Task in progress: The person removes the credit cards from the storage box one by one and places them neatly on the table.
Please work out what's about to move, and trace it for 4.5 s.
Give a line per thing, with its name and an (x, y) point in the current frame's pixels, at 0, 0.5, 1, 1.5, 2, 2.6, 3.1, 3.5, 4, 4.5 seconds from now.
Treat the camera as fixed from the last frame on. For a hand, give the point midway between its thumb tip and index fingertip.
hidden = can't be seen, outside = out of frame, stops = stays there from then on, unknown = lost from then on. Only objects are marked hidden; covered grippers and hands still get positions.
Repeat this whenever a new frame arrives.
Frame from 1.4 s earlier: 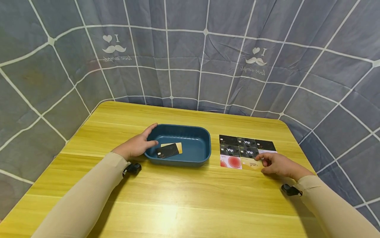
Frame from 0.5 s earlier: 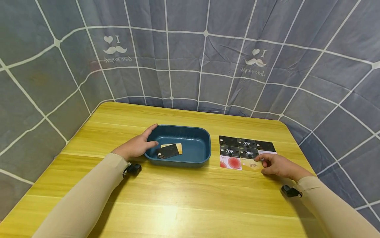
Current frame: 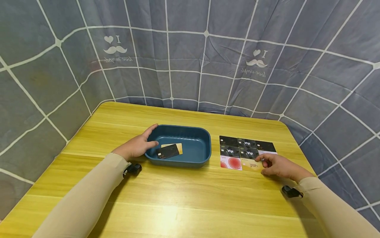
gold credit card: (252, 165) (252, 165) (259, 161) stops
right hand: (257, 168) (257, 169) (255, 161) (229, 136) (198, 127) (176, 136) (174, 147) (177, 149) (177, 149) (180, 148)

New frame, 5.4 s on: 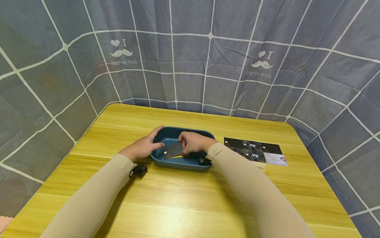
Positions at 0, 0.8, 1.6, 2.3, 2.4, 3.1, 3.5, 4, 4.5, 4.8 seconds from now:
black credit card: (173, 150) (171, 149) (185, 139) (208, 138) (213, 138) (250, 149) (271, 161) (280, 173) stops
right hand: (178, 149) (175, 146) (191, 137) (215, 137) (221, 138) (257, 150) (279, 162) (291, 173) (290, 176) (288, 177)

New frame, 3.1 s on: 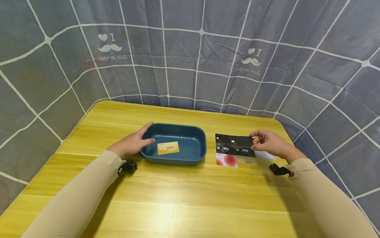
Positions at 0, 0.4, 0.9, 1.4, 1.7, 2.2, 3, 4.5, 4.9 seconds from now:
black credit card: (242, 142) (261, 152) (269, 163) stops
right hand: (249, 143) (269, 153) (279, 162) (278, 165) (276, 167) stops

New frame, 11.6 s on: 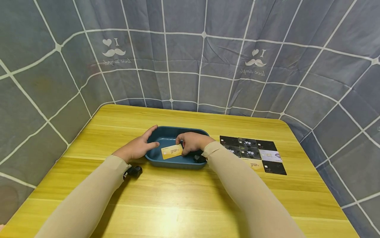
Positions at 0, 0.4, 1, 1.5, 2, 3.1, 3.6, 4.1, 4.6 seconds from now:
gold credit card: (172, 151) (172, 151) (172, 148) (175, 143) (193, 130) (283, 135) (288, 139) stops
right hand: (178, 151) (178, 150) (178, 147) (182, 140) (200, 128) (290, 133) (296, 138) (296, 140) (296, 142)

